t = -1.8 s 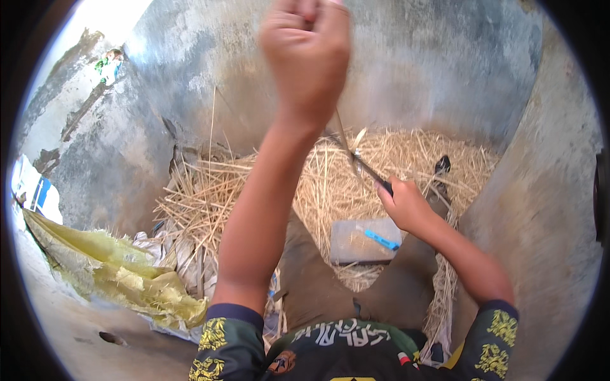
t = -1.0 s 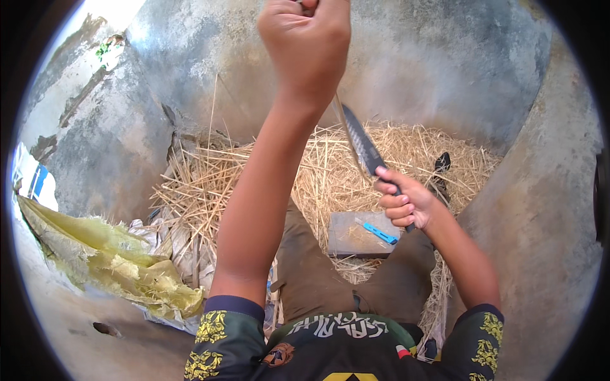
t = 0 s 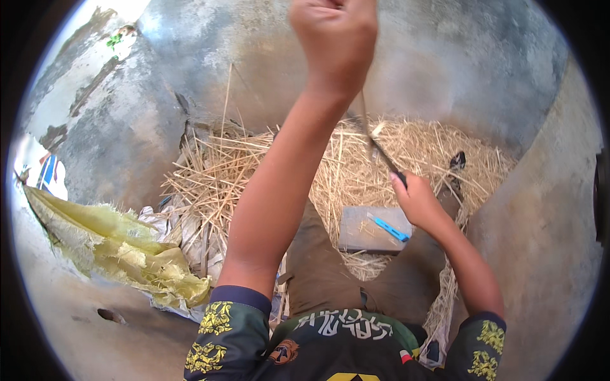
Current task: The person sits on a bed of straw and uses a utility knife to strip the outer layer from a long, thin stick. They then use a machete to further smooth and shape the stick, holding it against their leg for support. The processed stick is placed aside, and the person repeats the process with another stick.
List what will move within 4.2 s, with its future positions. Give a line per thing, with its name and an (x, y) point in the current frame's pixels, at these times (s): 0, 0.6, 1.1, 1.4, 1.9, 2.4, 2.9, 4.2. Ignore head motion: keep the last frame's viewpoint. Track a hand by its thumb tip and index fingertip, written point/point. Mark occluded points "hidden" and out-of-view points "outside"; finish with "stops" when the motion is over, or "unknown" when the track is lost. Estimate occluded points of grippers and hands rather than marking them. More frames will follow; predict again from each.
long thin bamboo stick: (364, 110) (360, 112) (359, 108) (360, 128) (360, 116) (371, 130) (381, 144) (380, 112)
black machete knife: (383, 155) (473, 100) (418, 120) (379, 160) (475, 92) (390, 161) hidden (419, 138)
left hand: outside outside/(334, 12) outside outside outside outside (420, 6)/outside outside
right hand: (393, 175)/(405, 188) (460, 123)/(447, 149) (430, 131)/(430, 157) (390, 182)/(398, 194) (479, 114)/(453, 134) (398, 170)/(397, 195) (421, 168)/(419, 182) (427, 154)/(420, 176)

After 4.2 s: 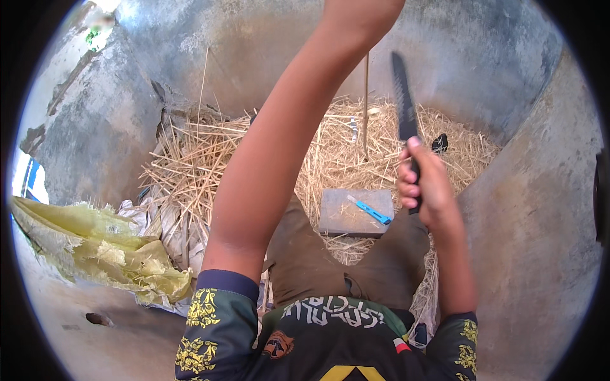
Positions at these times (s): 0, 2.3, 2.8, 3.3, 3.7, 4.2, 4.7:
long thin bamboo stick: (366, 90) (347, 131) (371, 103) (371, 99) (362, 83) (369, 95) (367, 94)
black machete knife: (407, 119) (379, 142) (449, 118) (381, 132) (502, 94) (383, 126) (557, 197)
right hand: (415, 136)/(408, 158) (387, 171)/(393, 179) (469, 142)/(458, 172) (380, 157)/(378, 180) (504, 122)/(477, 132) (386, 159)/(383, 181) (524, 193)/(488, 186)

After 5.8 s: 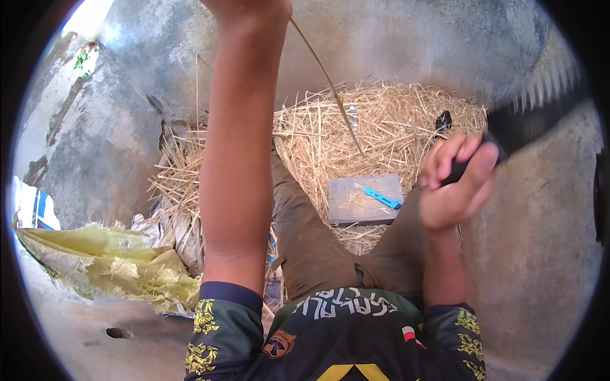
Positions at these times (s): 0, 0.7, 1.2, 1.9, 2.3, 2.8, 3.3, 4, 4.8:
long thin bamboo stick: (327, 76) (309, 76) (308, 74) (316, 89) (316, 88) (302, 104) (270, 186) stops
black machete knife: (522, 119) (362, 129) (372, 168) (393, 99) (396, 123) (379, 143) (382, 175) (367, 131) (376, 126)
right hand: (453, 148)/(427, 157) (375, 154)/(374, 174) (375, 184)/(377, 199) (386, 134)/(376, 139) (394, 152)/(390, 163) (382, 169)/(389, 170) (390, 196)/(394, 191) (367, 146)/(373, 146) (381, 143)/(385, 139)

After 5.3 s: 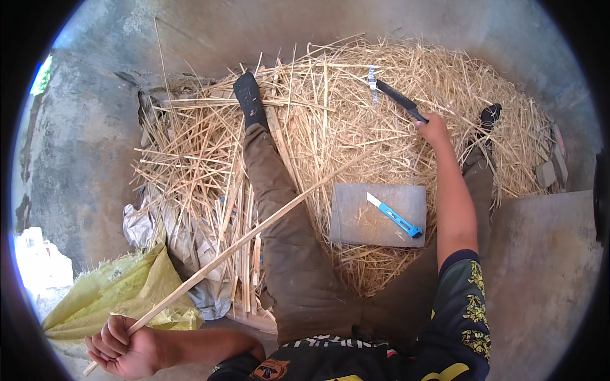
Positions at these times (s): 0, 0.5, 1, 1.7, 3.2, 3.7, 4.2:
black machete knife: (401, 100) (399, 98) (399, 98) (403, 98) (396, 91) (402, 84) (416, 86)
right hand: (419, 122)/(421, 115) (413, 120)/(415, 112) (412, 120)/(414, 113) (422, 123)/(422, 112) (409, 116)/(411, 108) (412, 110)/(415, 104) (432, 115)/(433, 105)

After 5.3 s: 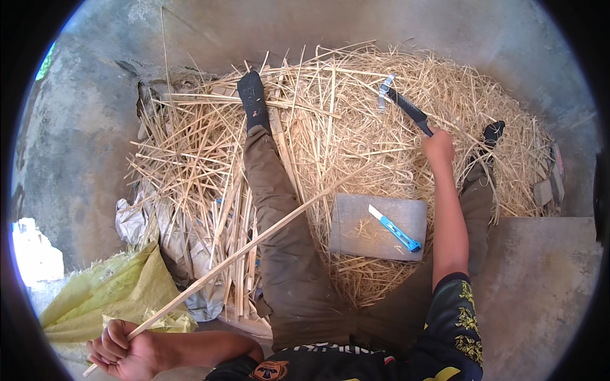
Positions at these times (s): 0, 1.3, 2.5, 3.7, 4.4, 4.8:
black machete knife: (412, 111) (406, 119) (391, 131) (389, 140) (398, 127) (396, 121)
grey digital wristwatch: (384, 90) (383, 90) (379, 101) (379, 101) (377, 100) (375, 97)
right hand: (426, 138)/(429, 128) (422, 147)/(425, 136) (408, 151)/(408, 148) (394, 153)/(393, 158) (406, 151)/(411, 141) (404, 145)/(408, 135)

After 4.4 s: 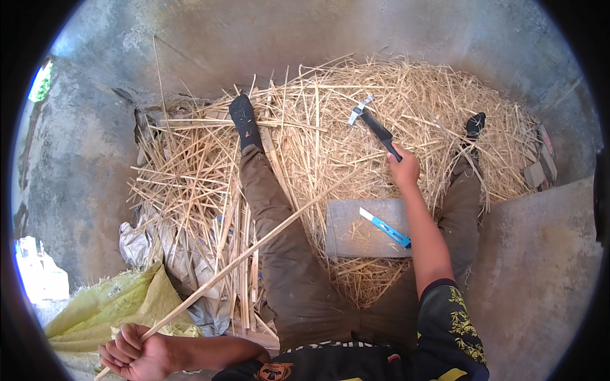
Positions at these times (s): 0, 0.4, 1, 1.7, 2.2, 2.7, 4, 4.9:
long thin bamboo stick: (247, 253) (248, 253) (246, 257) (245, 257) (243, 259) (235, 267) (247, 260) (250, 256)
black machete knife: (380, 132) (378, 127) (365, 124) (368, 106) (384, 99) (399, 154) (380, 84) (399, 108)
grey digital wristwatch: (358, 110) (356, 108) (341, 105) (340, 85) (343, 73) (338, 139) (343, 79) (355, 92)
left hand: (104, 358)/(124, 363) (103, 360)/(122, 364) (106, 359)/(124, 364) (104, 358)/(124, 364) (104, 358)/(124, 364) (106, 364)/(128, 370) (103, 367)/(124, 376) (104, 364)/(124, 373)
right hand: (390, 154)/(394, 144) (387, 149)/(390, 139) (380, 147)/(381, 135) (382, 130)/(385, 118) (407, 131)/(408, 115) (443, 190)/(441, 169) (406, 100)/(401, 87) (425, 126)/(419, 114)

